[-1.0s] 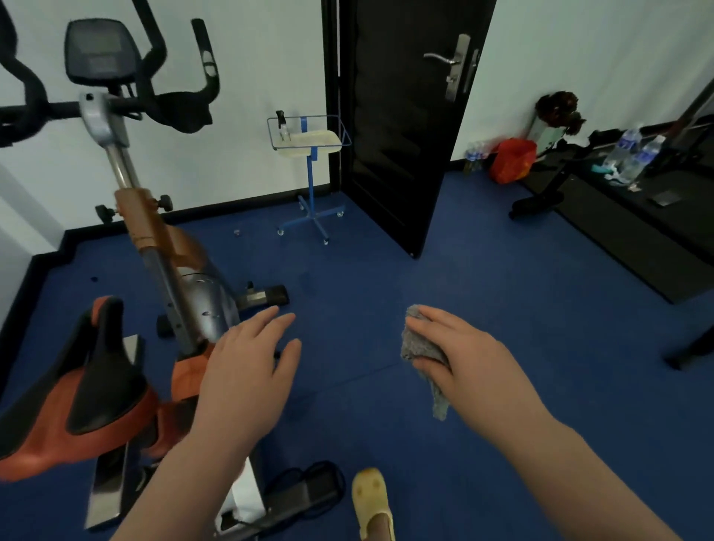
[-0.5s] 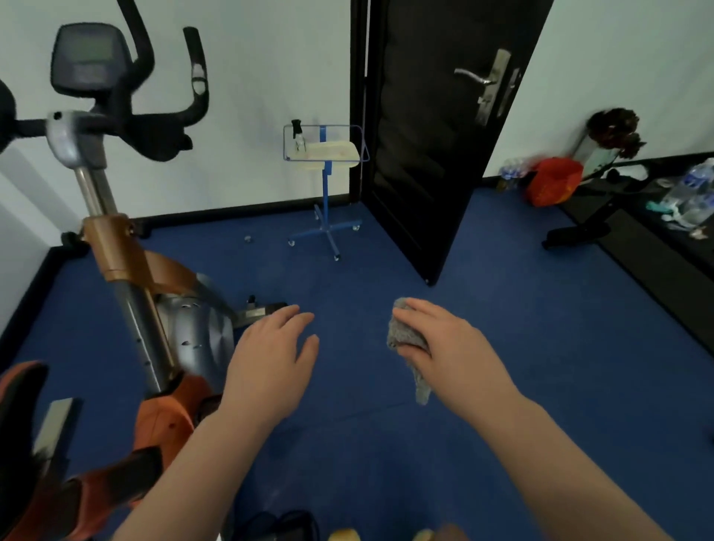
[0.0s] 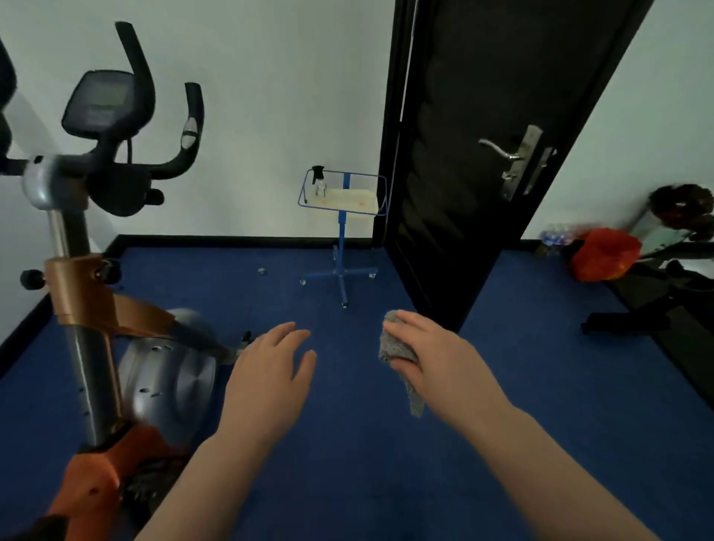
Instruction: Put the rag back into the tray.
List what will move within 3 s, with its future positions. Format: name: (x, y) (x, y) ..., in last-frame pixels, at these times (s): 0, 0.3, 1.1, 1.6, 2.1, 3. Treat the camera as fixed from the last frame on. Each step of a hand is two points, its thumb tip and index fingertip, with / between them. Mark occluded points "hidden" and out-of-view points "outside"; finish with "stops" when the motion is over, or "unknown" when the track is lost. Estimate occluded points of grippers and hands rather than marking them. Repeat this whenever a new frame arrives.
gray rag: (396, 346) (405, 275) (386, 175) (386, 151) (363, 154) (344, 195)
left hand: (311, 351)/(309, 330) (333, 285)/(328, 272) (342, 169)/(342, 166) (361, 155)/(358, 154) (340, 153)/(339, 153) (324, 179)/(325, 182)
right hand: (389, 354)/(378, 316) (399, 279)/(389, 251) (382, 176)/(378, 161) (385, 153)/(378, 143) (361, 154)/(357, 147) (344, 197)/(342, 192)

